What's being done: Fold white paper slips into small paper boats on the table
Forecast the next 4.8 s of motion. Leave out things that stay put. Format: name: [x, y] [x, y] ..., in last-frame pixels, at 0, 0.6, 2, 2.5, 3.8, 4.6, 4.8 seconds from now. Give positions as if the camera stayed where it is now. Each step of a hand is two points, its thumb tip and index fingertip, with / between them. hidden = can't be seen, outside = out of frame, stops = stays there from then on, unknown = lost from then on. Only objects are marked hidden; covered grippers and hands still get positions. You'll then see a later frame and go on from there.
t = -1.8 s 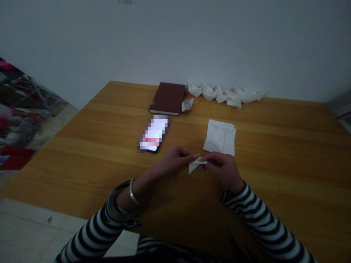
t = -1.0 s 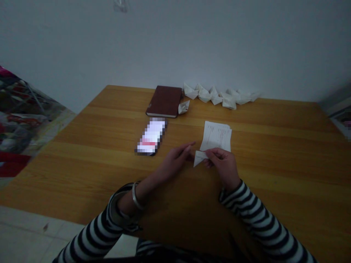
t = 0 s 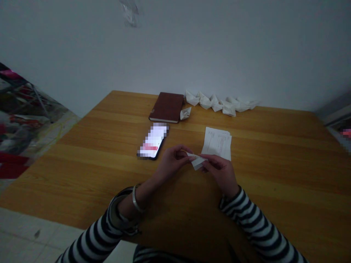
left hand: [196, 158]/[192, 154] [195, 162]/[194, 159] [197, 162]/[200, 153] [195, 161]/[196, 156] [196, 163]/[198, 152] [196, 166]/[203, 166] [194, 163]/[203, 154]
right hand: [202, 162]/[199, 157] [201, 163]/[199, 163] [204, 164]/[202, 155] [200, 168]/[200, 156] [203, 164]/[202, 156] [210, 159]/[205, 160] [214, 156]/[213, 151]

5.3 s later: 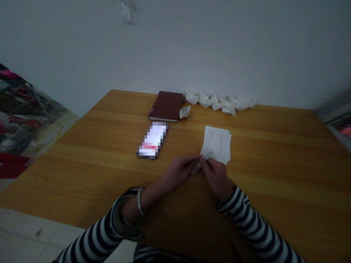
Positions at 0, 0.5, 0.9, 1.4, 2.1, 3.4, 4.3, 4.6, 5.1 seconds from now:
folded white paper slip: [200, 162] [198, 157] [203, 156] [209, 158] [202, 162] [202, 163] [202, 159] [204, 158] [201, 161]
left hand: [198, 164]/[204, 158] [194, 161]/[197, 158] [196, 167]/[199, 160] [198, 168]/[202, 162] [198, 162]/[202, 152] [197, 160]/[201, 149] [199, 159]/[198, 165] [200, 162]/[200, 164] [203, 165]/[199, 157]
right hand: [201, 160]/[201, 170] [199, 162]/[201, 166] [199, 166]/[198, 172] [205, 160]/[201, 162] [209, 162]/[198, 160] [212, 165]/[205, 163] [196, 164]/[196, 163] [196, 162]/[196, 163] [204, 157]/[203, 147]

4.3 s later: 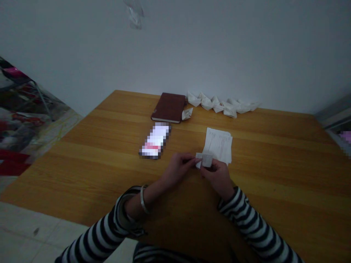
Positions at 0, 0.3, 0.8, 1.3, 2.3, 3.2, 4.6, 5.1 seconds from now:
folded white paper slip: [204, 160] [205, 159] [203, 162] [198, 158] [202, 160] [200, 170] [204, 162] [201, 162]
left hand: [201, 160]/[200, 166] [202, 163]/[202, 165] [205, 166]/[201, 158] [199, 162]/[199, 153] [198, 165]/[202, 157] [197, 168]/[204, 162] [200, 160]/[199, 159] [200, 163]/[201, 160]
right hand: [198, 165]/[198, 164] [198, 163]/[198, 164] [206, 158]/[205, 148] [203, 162]/[200, 156] [207, 164]/[208, 164] [203, 164]/[203, 164] [210, 161]/[212, 166] [206, 165]/[208, 164]

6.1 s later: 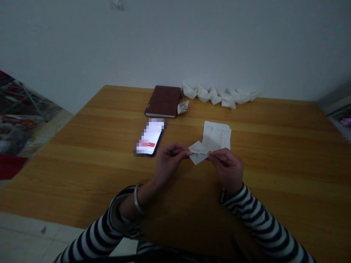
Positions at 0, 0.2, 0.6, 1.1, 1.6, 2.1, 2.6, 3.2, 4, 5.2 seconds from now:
left hand: [192, 153]/[189, 152] [193, 154]/[188, 155] [195, 160]/[191, 161] [195, 158]/[191, 158] [196, 159]/[190, 161] [198, 156]/[195, 145] [198, 154]/[201, 153] [198, 155]/[199, 152] [198, 157]/[201, 154] [195, 151]/[200, 155]
right hand: [208, 157]/[210, 157] [210, 157]/[211, 157] [214, 157]/[214, 157] [206, 159]/[209, 156] [206, 159]/[211, 162] [204, 160]/[207, 163] [203, 158]/[208, 153] [201, 157]/[202, 162] [199, 159]/[202, 161] [204, 155]/[203, 167]

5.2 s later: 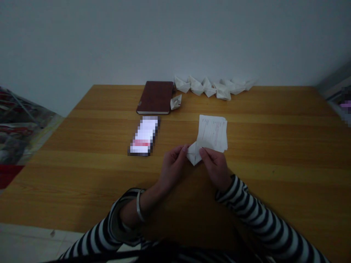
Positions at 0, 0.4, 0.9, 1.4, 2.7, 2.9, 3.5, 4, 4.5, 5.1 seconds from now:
folded white paper slip: [194, 153] [191, 152] [196, 152] [197, 154] [201, 155] [199, 155] [200, 155] [202, 155] [199, 157] [197, 157]
left hand: [189, 147]/[195, 150] [186, 145]/[191, 152] [184, 144]/[196, 151] [191, 152]/[192, 156] [194, 156]/[197, 161] [193, 153]/[194, 164] [193, 154]/[193, 163] [194, 158]/[198, 163] [194, 155]/[192, 167] [183, 146]/[192, 162]
right hand: [199, 150]/[199, 163] [202, 148]/[195, 159] [201, 146]/[200, 161] [201, 147]/[201, 162] [201, 152]/[199, 155] [200, 152]/[199, 154] [200, 151]/[198, 154] [203, 150]/[201, 153] [199, 154]/[197, 157] [199, 153]/[198, 157]

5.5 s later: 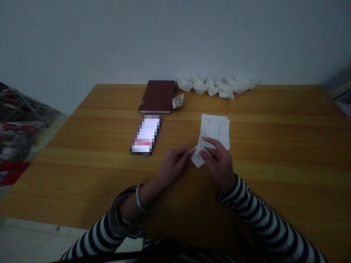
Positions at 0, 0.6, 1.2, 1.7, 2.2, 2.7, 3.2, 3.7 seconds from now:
left hand: [193, 150]/[189, 164] [196, 154]/[192, 165] [196, 152]/[198, 151] [190, 149]/[192, 151] [192, 156]/[198, 151] [190, 147]/[193, 156] stops
right hand: [200, 151]/[201, 143] [198, 153]/[200, 158] [200, 151]/[196, 145] [198, 155]/[197, 154] [199, 153]/[198, 151] [201, 153]/[196, 156] [196, 151]/[193, 148] [194, 156]/[192, 151]

